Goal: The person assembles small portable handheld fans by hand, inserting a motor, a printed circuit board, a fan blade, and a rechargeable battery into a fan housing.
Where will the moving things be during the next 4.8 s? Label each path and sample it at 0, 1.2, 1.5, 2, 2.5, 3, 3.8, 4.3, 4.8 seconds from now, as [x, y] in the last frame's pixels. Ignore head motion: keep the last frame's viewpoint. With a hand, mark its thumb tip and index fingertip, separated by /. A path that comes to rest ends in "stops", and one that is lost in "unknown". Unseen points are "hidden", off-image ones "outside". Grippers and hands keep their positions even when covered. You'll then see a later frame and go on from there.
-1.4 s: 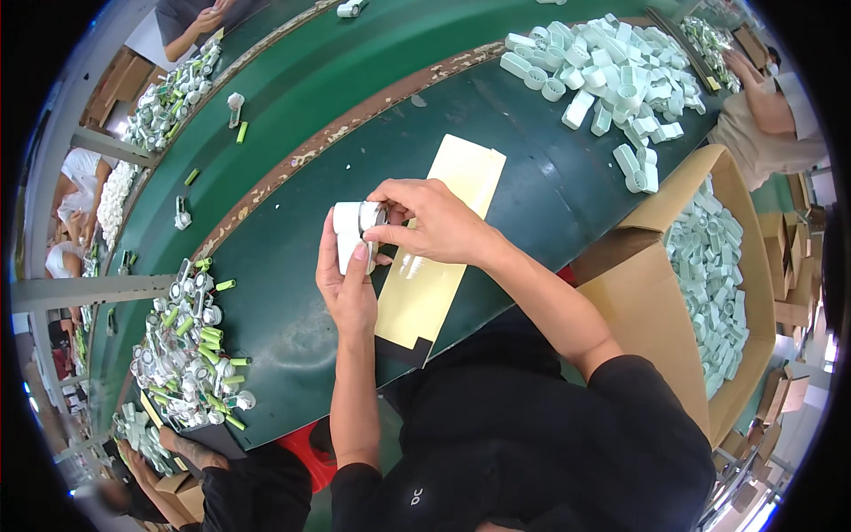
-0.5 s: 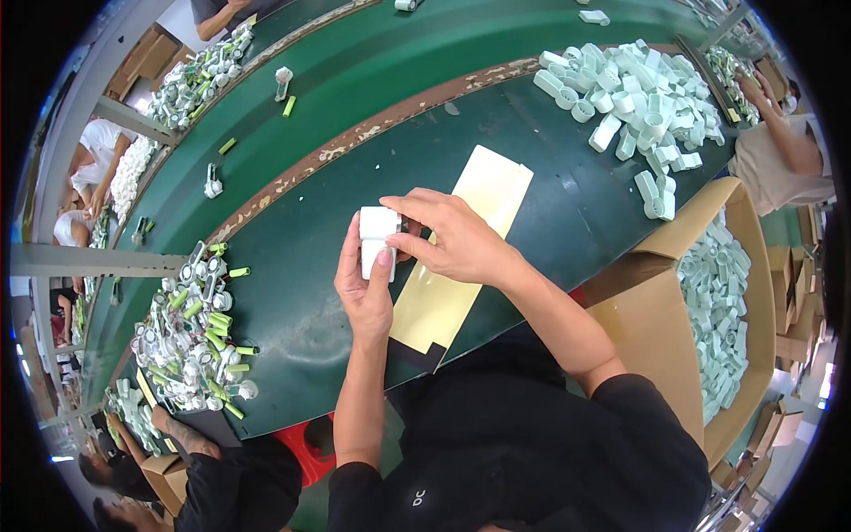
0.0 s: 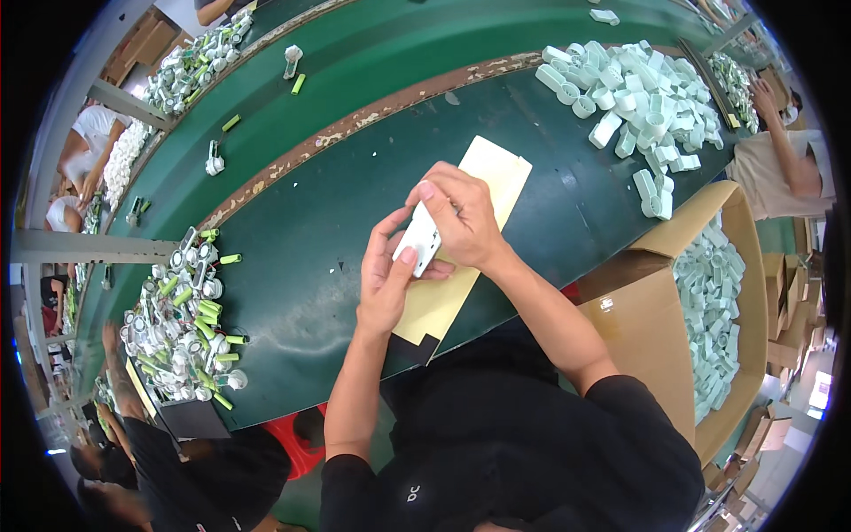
mint handheld fan: [422, 237] [412, 247] [343, 219] [317, 181] [226, 134] [255, 81] stops
fan motor assembly with green battery: hidden hidden hidden hidden hidden hidden [287, 221] [423, 191] [418, 200]
mint fan housing shell: hidden hidden hidden hidden hidden hidden hidden [677, 198] [644, 199]
left hand: [416, 250]/[407, 210] [438, 258]/[427, 231] [371, 229]/[376, 209] [345, 202]/[350, 187] [239, 135]/[227, 153] [300, 171]/[281, 157] [283, 244]/[289, 233] [575, 170]/[569, 134] [623, 200]/[633, 192]
right hand: [422, 190]/[414, 201] [407, 196]/[422, 208] [441, 140]/[422, 156] [430, 160]/[424, 172] [428, 171]/[427, 181] [436, 168]/[434, 176] [358, 234]/[330, 174] [430, 211]/[425, 185] [433, 219]/[432, 196]

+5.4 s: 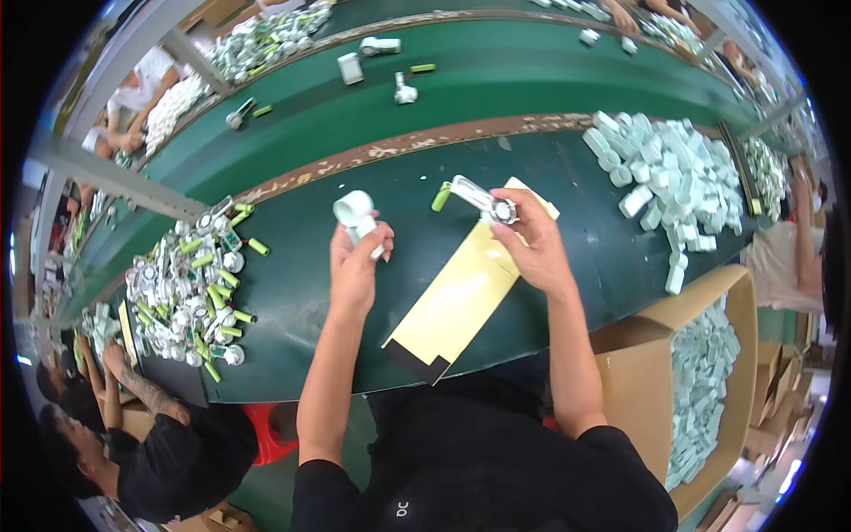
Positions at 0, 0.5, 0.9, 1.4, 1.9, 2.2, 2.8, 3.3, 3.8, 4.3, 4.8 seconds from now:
yellow backing sheet with black pads: [468, 285] [468, 285] [468, 285] [468, 285] [468, 285] [468, 285] [468, 285] [478, 284] [495, 261] [491, 262] [485, 266]
fan motor assembly with green battery: [483, 201] [466, 241] [461, 228] [458, 231] [454, 237] [444, 244] [451, 224] [422, 231] [435, 228] [448, 237] [452, 234]
mint fan housing shell: [359, 222] [382, 237] [394, 244] [389, 241] [395, 242] [394, 245] [400, 245] [386, 231] [400, 235] [415, 241] [420, 244]
small black foam pad: [439, 364] [439, 364] [439, 364] [439, 364] [439, 364] [439, 364] [439, 364] [439, 364] [438, 337] [438, 305] [437, 270]
left hand: [380, 226]/[377, 206] [385, 236]/[416, 214] [402, 251]/[429, 222] [408, 253]/[423, 223] [410, 245]/[423, 235] [409, 243]/[420, 230] [415, 252]/[425, 231] [402, 249]/[412, 233] [415, 257]/[410, 209] [432, 262]/[421, 219] [433, 271]/[419, 217]
right hand: [493, 228]/[491, 196] [491, 260]/[472, 222] [485, 250]/[468, 215] [482, 255]/[469, 219] [477, 261]/[466, 228] [470, 269]/[455, 231] [474, 249]/[462, 213] [449, 369]/[435, 340] [438, 327]/[430, 304] [441, 327]/[442, 317] [453, 268]/[454, 261]

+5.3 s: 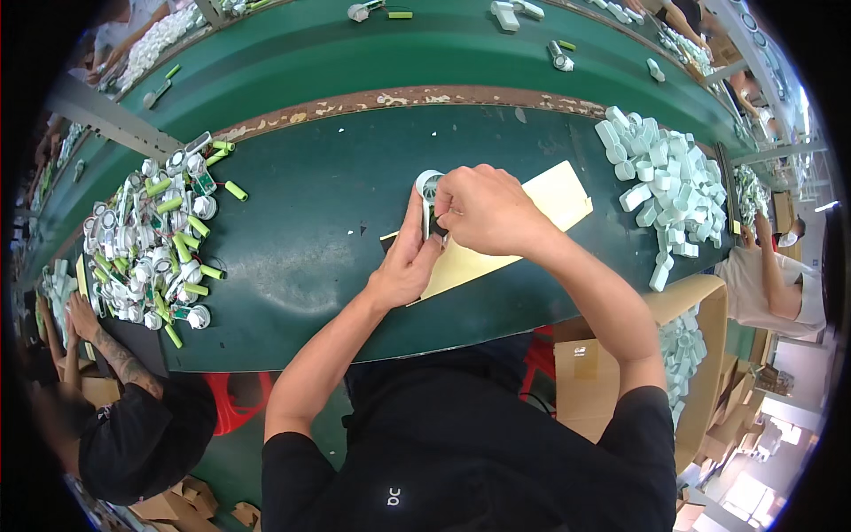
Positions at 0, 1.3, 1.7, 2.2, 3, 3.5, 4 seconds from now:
mint fan housing shell: [427, 203] [433, 200] [416, 195] [414, 198] [408, 196] [403, 194] [413, 196]
small black foam pad: [437, 227] [438, 226] [426, 218] hidden hidden hidden [415, 205]
left hand: [435, 238]/[423, 181] [434, 236]/[416, 181] [424, 232]/[401, 174] [418, 228]/[408, 171] [414, 227]/[400, 169] [409, 224]/[408, 175] [417, 227]/[412, 175]
right hand: [455, 217]/[454, 216] [461, 218]/[462, 213] [447, 208]/[446, 211] [424, 211]/[431, 209] [428, 205]/[430, 200] [419, 206]/[424, 196] [459, 169]/[472, 125]

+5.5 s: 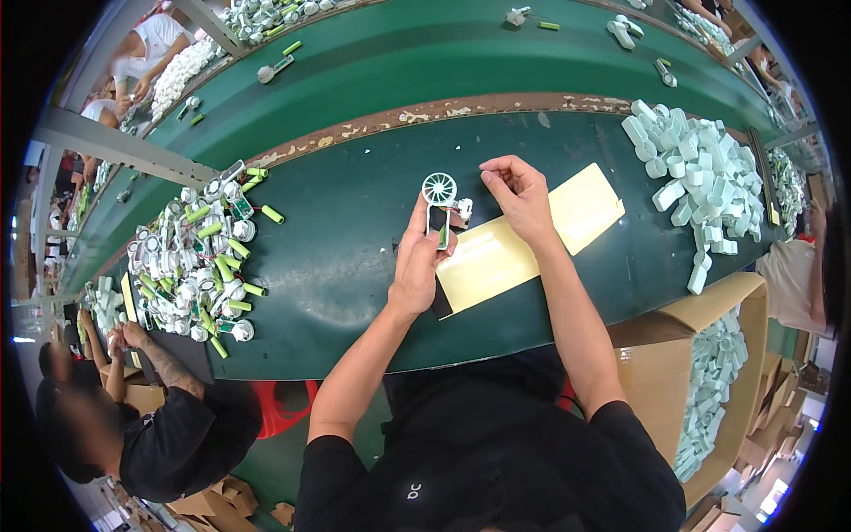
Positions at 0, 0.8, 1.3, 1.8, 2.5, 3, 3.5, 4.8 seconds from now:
fan motor assembly with green battery: [460, 211] [452, 226] [465, 221] [453, 216] [455, 216] [468, 226] [478, 254] [492, 239]
mint fan housing shell: [439, 209] [427, 214] [433, 213] [427, 213] [431, 218] [449, 218] [467, 239] [483, 232]
left hand: [435, 233]/[441, 194] [423, 222]/[432, 192] [429, 230]/[426, 190] [432, 225]/[427, 187] [442, 228]/[428, 188] [441, 230]/[426, 186] [465, 243]/[461, 205] [475, 252]/[484, 241]
right hand: [483, 174]/[481, 169] [481, 214]/[469, 219] [477, 220]/[482, 189] [466, 229]/[468, 192] [464, 228]/[462, 190] [463, 225]/[458, 181] [470, 202]/[458, 193] [494, 184]/[485, 203]

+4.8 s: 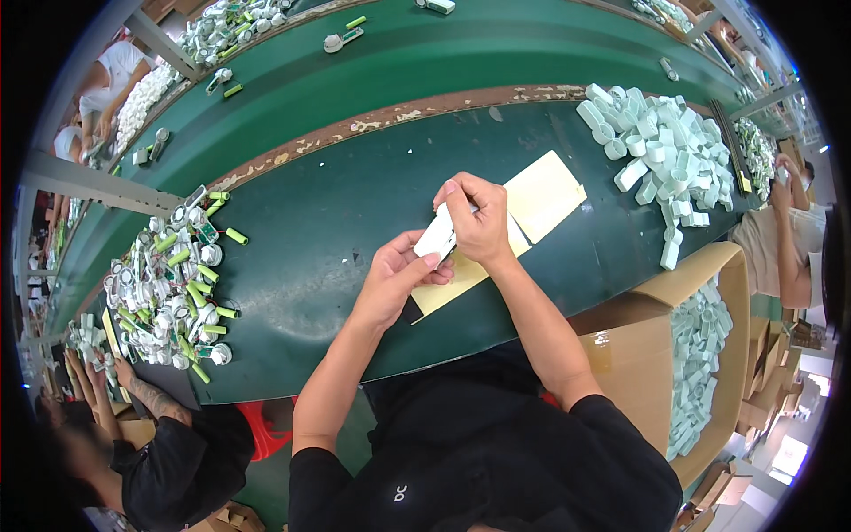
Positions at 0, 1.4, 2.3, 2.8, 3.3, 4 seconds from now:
fan motor assembly with green battery: [445, 239] [384, 227] [338, 80] [378, 29] stops
mint fan housing shell: [436, 233] [401, 229] [328, 85] [378, 29] stops
fan motor assembly with green battery: hidden hidden hidden hidden [225, 228] [381, 264]
left hand: [436, 254]/[444, 241] [380, 245]/[416, 225] [348, 79]/[326, 91] [394, 133]/[372, 105] [266, 245]/[263, 236] [337, 262]/[339, 243]
right hand: [447, 184]/[440, 204] [468, 163]/[446, 172] [431, 188]/[434, 194] [442, 184]/[444, 187] [429, 188]/[429, 190] [389, 307]/[369, 248]

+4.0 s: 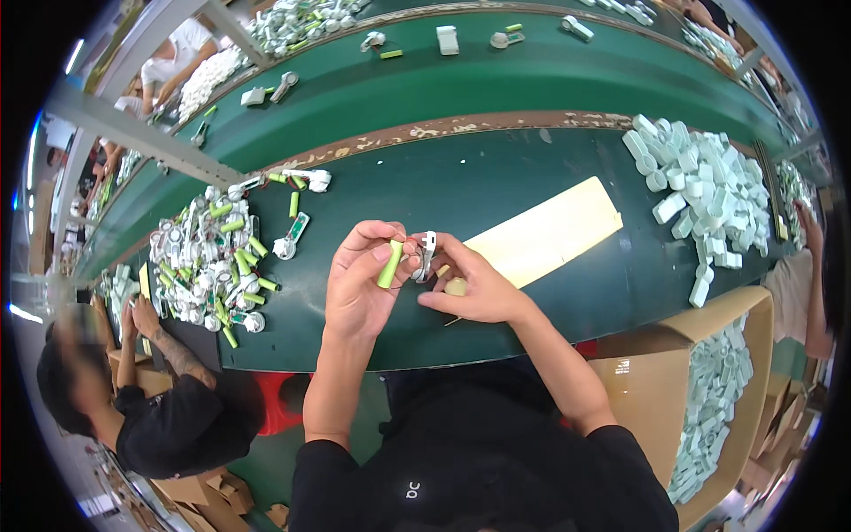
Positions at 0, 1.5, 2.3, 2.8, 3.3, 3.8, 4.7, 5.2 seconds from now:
fan motor assembly with green battery: [425, 257] [499, 226] [536, 216] [501, 218] [503, 203] [498, 221] [513, 203] [447, 189]
mint fan housing shell: hidden [556, 153] [460, 221] [464, 227] [465, 225] [461, 220] [467, 223] [420, 194]
left hand: [386, 246]/[391, 230] [548, 182]/[532, 149] [436, 206]/[462, 210] [439, 210]/[478, 219] [465, 237]/[479, 207] [460, 228]/[456, 194] [473, 253]/[462, 196] [426, 210]/[432, 182]
right hand: [427, 299]/[417, 242] [499, 243]/[512, 222] [546, 228]/[538, 185] [522, 226]/[503, 186] [519, 214]/[506, 176] [522, 232]/[510, 193] [529, 218]/[528, 183] [460, 299]/[460, 282]

